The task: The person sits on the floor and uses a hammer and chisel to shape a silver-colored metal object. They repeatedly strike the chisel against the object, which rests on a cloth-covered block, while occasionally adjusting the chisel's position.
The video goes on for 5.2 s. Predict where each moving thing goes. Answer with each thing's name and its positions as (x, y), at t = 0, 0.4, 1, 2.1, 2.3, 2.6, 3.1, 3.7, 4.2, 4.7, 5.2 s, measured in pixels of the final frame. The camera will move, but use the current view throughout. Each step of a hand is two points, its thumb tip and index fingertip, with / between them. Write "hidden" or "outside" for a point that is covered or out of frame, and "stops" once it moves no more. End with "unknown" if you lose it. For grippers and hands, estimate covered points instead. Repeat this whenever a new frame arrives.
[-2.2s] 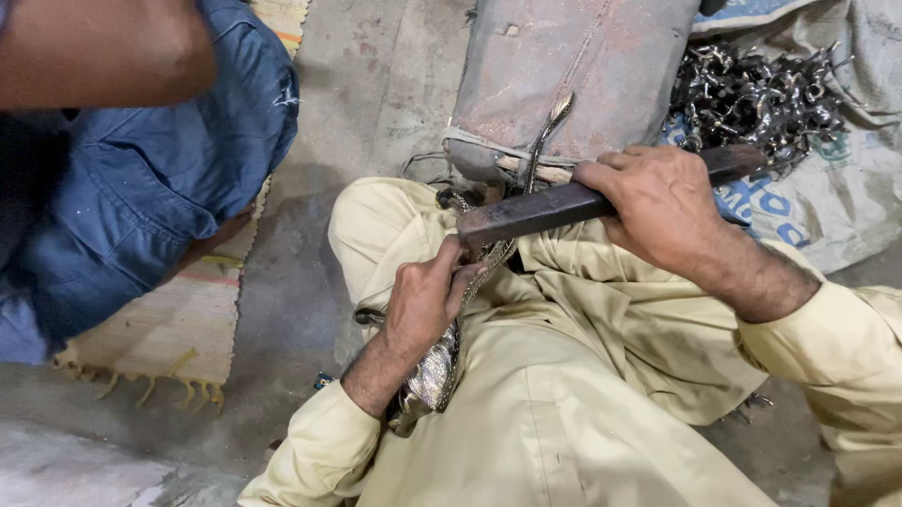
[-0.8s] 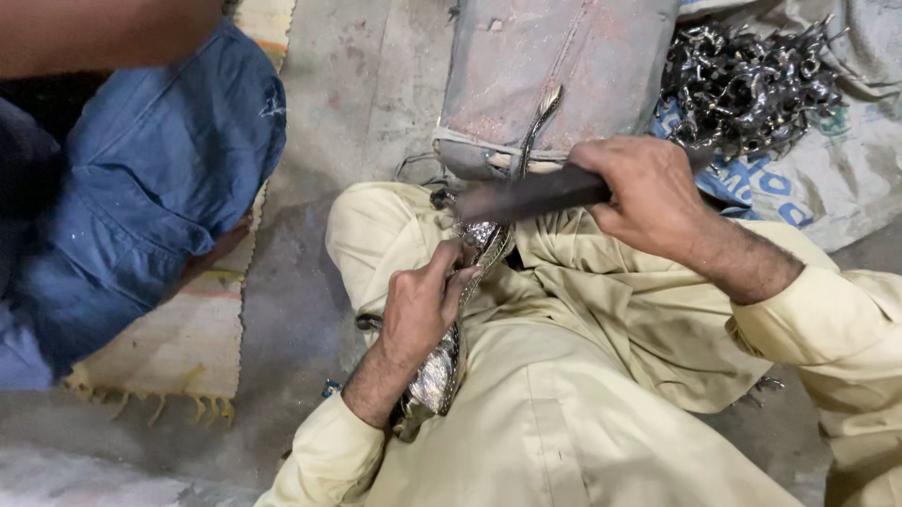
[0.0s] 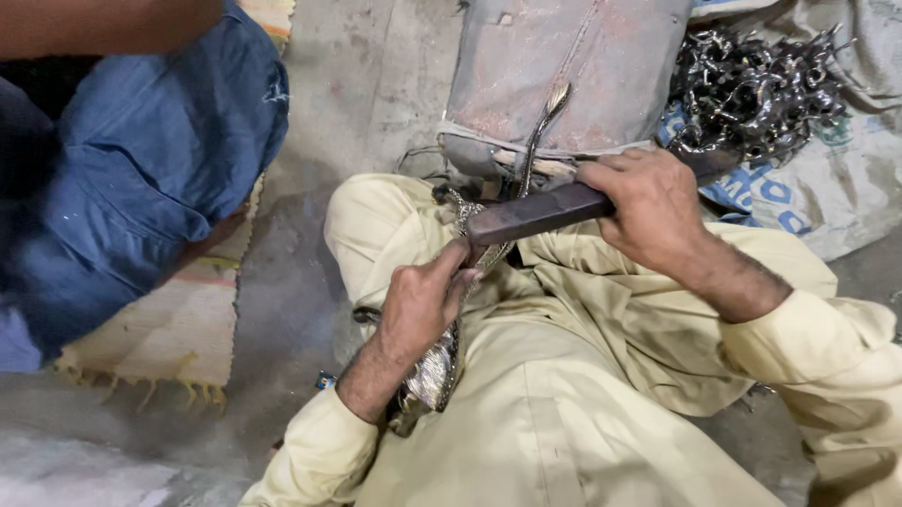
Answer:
dark wooden mallet bar: (599, 197) (632, 140) (601, 199) (589, 197) (594, 206) (592, 186) (583, 199) (585, 201) (582, 192) (696, 190) (665, 248)
small metal chisel: (459, 253) (460, 256) (466, 254) (452, 259) (452, 264) (457, 260) (456, 265) (456, 268) (458, 271) (384, 247) (411, 229)
left hand: (473, 277)/(468, 252) (480, 278)/(475, 249) (477, 274)/(473, 242) (465, 284)/(458, 253) (474, 283)/(464, 258) (473, 282)/(466, 253) (469, 284)/(463, 257) (472, 289)/(466, 264) (468, 292)/(467, 262) (403, 257)/(391, 234) (430, 250)/(422, 221)
right hand: (591, 223)/(577, 194) (599, 176)/(607, 162) (607, 216)/(593, 187) (603, 219)/(589, 187) (601, 226)/(577, 196) (576, 209)/(574, 178) (600, 222)/(586, 186) (596, 217)/(579, 188) (588, 228)/(582, 191) (644, 189)/(654, 184) (636, 245)/(646, 241)

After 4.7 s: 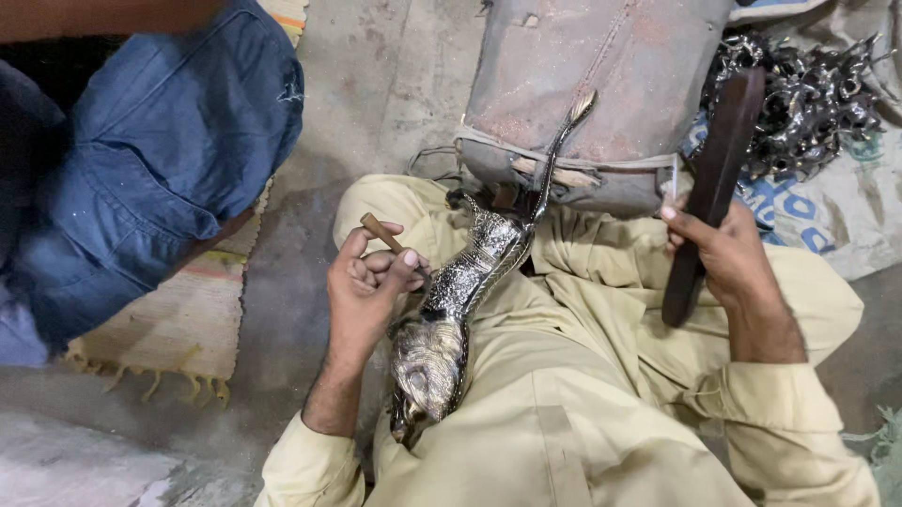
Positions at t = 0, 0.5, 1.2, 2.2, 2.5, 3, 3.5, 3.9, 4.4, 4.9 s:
dark wooden mallet bar: (713, 194) (675, 254) (594, 297) hidden hidden hidden hidden hidden hidden hidden
small metal chisel: (392, 242) (421, 225) (524, 271) hidden hidden hidden (642, 166) (640, 146) (612, 170) (649, 147)
pinkish rectangular sharpening stone: hidden hidden hidden (667, 191) (673, 180) (632, 121) (599, 112) (584, 97) stops
left hand: (411, 253)/(400, 229) (440, 247)/(432, 217) (511, 291)/(526, 267) (549, 159)/(555, 146) (550, 150)/(553, 135) (546, 129)/(556, 82) (546, 124)/(554, 72) (546, 126)/(553, 76) (547, 124)/(555, 76) (551, 126)/(557, 83)
right hand: (654, 195)/(663, 190) (641, 252)/(651, 249) (651, 257)/(633, 254) (647, 220)/(694, 209) (661, 208)/(691, 207) (619, 185)/(678, 145) (581, 166)/(652, 134) (637, 149)/(621, 115) (623, 189)/(614, 164) (629, 160)/(636, 132)

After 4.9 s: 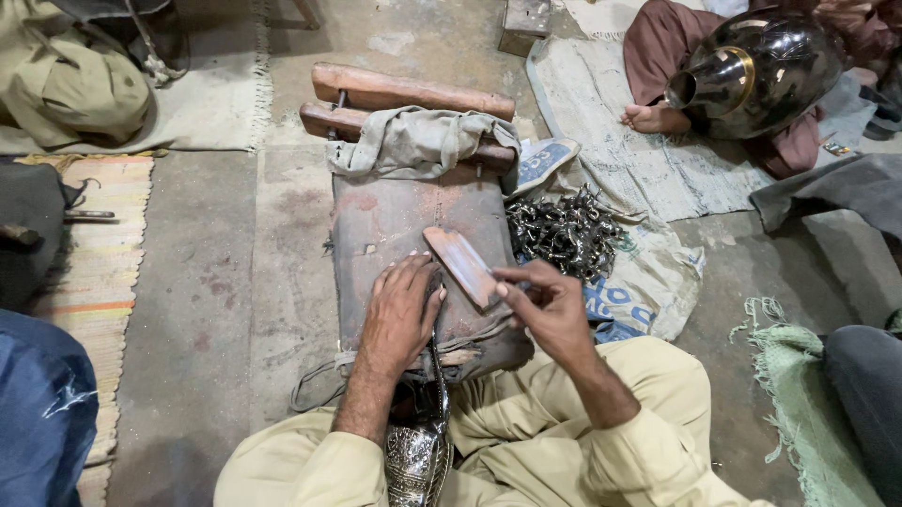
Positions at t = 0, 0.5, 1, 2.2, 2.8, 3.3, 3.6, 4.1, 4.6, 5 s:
small metal chisel: (507, 282) (487, 272) hidden hidden hidden hidden hidden hidden hidden hidden
left hand: (440, 291)/(431, 264) (441, 292)/(435, 264) (446, 301)/(441, 268) (451, 307)/(445, 271) (449, 307)/(444, 269) (452, 310)/(447, 271) (454, 308)/(448, 270) (453, 309)/(449, 272) (448, 296)/(445, 260) (450, 300)/(444, 259)
right hand: (500, 293)/(495, 276) (496, 271)/(491, 261) (486, 266)/(479, 260) (477, 252)/(467, 245) (483, 264)/(474, 256) (475, 257)/(470, 246) (482, 263)/(475, 255) (479, 262)/(473, 254) (480, 256)/(471, 248) (480, 257)/(470, 244)

